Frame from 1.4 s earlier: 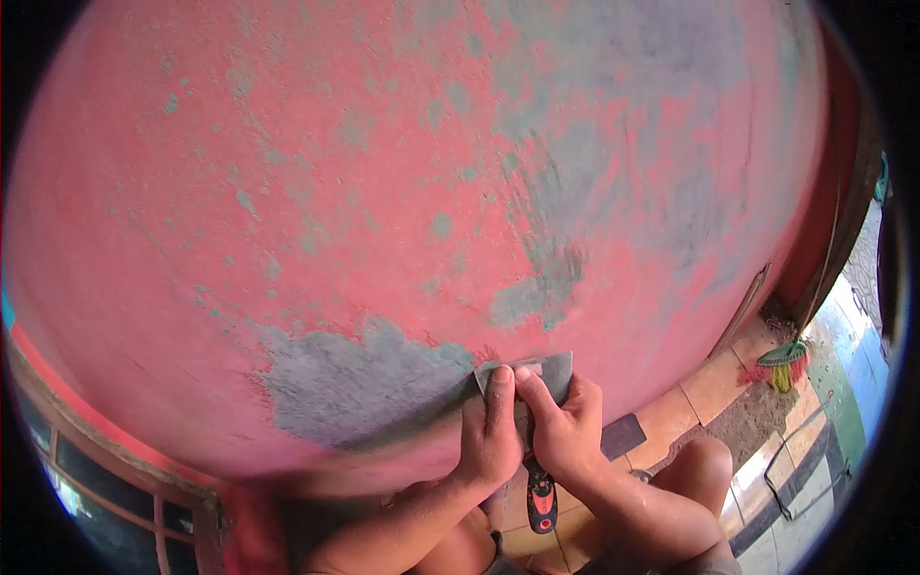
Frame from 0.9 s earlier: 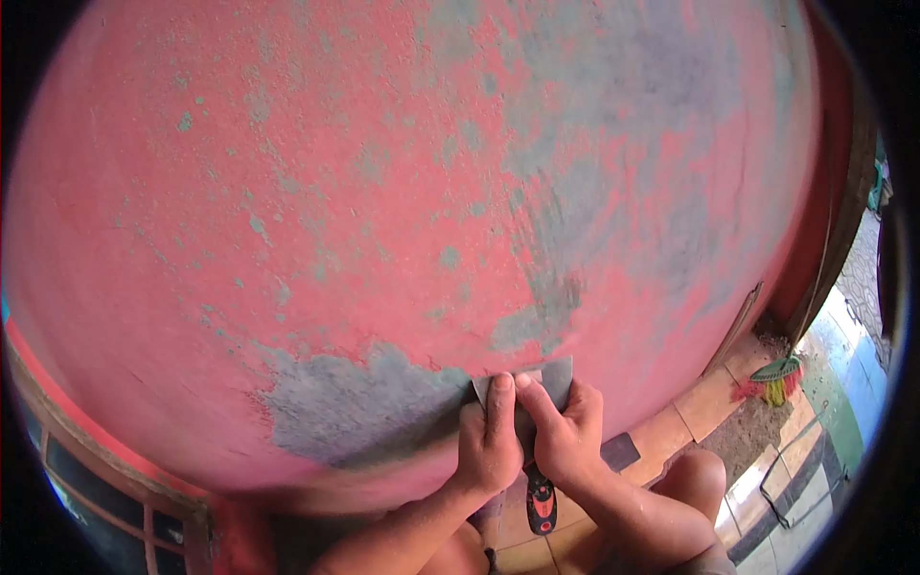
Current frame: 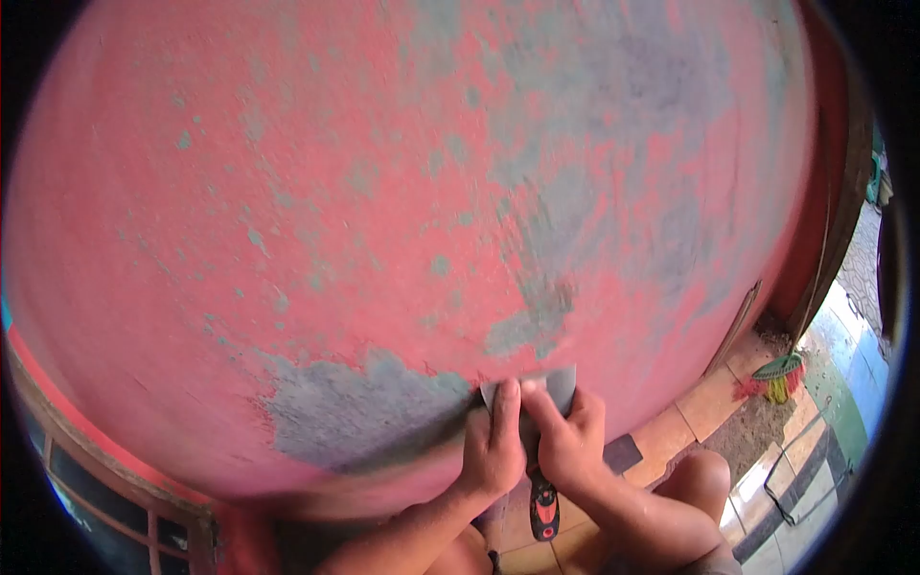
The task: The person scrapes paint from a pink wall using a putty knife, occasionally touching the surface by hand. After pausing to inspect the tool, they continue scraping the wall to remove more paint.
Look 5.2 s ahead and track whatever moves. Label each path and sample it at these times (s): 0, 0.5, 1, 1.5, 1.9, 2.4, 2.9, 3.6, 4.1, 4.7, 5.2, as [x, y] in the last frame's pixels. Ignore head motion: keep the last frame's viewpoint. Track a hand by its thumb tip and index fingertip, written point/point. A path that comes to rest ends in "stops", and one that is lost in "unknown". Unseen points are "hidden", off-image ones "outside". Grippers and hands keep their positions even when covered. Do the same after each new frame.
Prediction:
putty knife with black and orange handle: [535, 450] [536, 461] [538, 447] [667, 376] [689, 377] [716, 378] [561, 450] [565, 441] [563, 443] [561, 440] [558, 451]
left hand: [505, 383]/[532, 402] [508, 388]/[535, 406] [507, 376]/[544, 395] [667, 442]/[660, 395] [749, 382]/[735, 348] [742, 341]/[731, 334] [537, 391]/[571, 392] [540, 378]/[564, 388] [539, 387]/[559, 394] [538, 385]/[558, 397] [534, 390]/[556, 405]
right hand: [531, 386]/[527, 400] [531, 395]/[525, 406] [536, 380]/[529, 393] [679, 337]/[667, 330] [790, 260]/[784, 255] [753, 310]/[730, 291] [558, 376]/[565, 387] [559, 368]/[567, 380] [558, 371]/[564, 386] [558, 368]/[567, 386] [556, 376]/[565, 394]

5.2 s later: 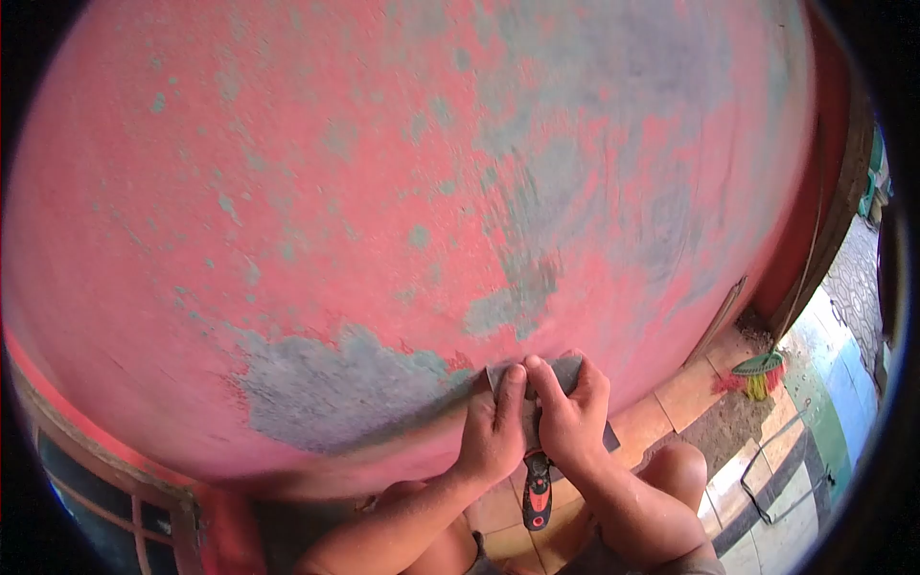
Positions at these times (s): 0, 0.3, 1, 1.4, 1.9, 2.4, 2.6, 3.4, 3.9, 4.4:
left hand: [512, 373]/[533, 389] [514, 369]/[533, 389] [503, 367]/[526, 388] [503, 378]/[526, 389] [503, 376]/[523, 392] [504, 369]/[525, 389] [504, 372]/[521, 401] [497, 384]/[525, 401] [496, 360]/[537, 372] [501, 368]/[531, 378]
right hand: [534, 360]/[544, 378] [535, 358]/[543, 376] [531, 354]/[539, 373] [525, 362]/[533, 380] [526, 364]/[533, 380] [525, 358]/[531, 377] [527, 355]/[534, 375] [519, 381]/[509, 397] [523, 360]/[519, 378] [523, 365]/[519, 387]

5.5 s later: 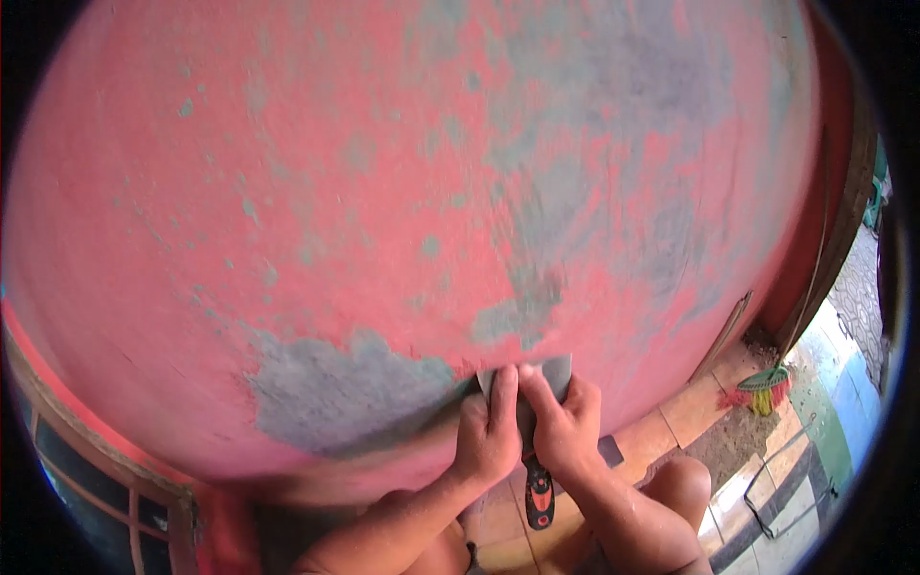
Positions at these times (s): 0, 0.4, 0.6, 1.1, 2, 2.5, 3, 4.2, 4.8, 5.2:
putty knife with black and orange handle: [530, 438] [532, 439] [533, 448] [544, 433] [535, 436] [533, 463] [520, 463] [506, 535] stops
left hand: [507, 376]/[523, 386] [505, 369]/[531, 391] [509, 383]/[531, 399] [527, 371]/[544, 400] [514, 380]/[537, 399] [504, 408]/[534, 424] [486, 406]/[514, 433] [491, 542]/[468, 538] [491, 540]/[467, 536] [486, 534]/[468, 521]
right hand: [527, 370]/[522, 389] [532, 366]/[524, 386] [532, 377]/[522, 395] [544, 363]/[535, 380] [536, 375]/[529, 393] [573, 368]/[568, 414] [573, 374]/[566, 398] outside outside [533, 568]/[538, 574]

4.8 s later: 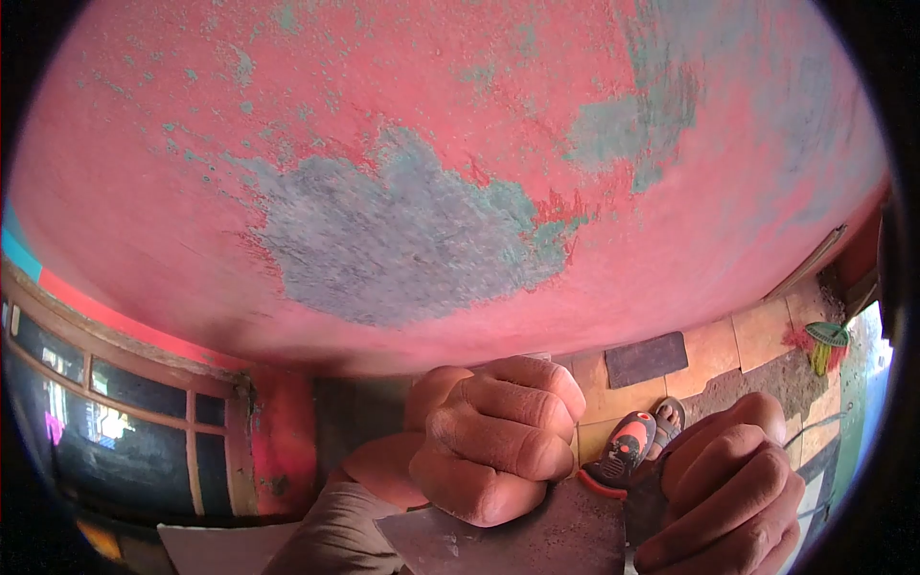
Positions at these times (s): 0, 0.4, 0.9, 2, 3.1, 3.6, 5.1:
putty knife with black and orange handle: [586, 503] [581, 493] [623, 374] [669, 329] [665, 327] [657, 332] [674, 322]
left hand: [557, 492]/[524, 480] [552, 480]/[531, 456] [560, 285]/[622, 291] [646, 234]/[669, 268] [647, 233]/[663, 269] [635, 235]/[654, 262] [673, 217]/[700, 257]
right hand: outside outside [685, 290]/[675, 290] [682, 220]/[676, 250] [680, 219]/[671, 246] [672, 222]/[664, 247] [682, 293]/[665, 291]

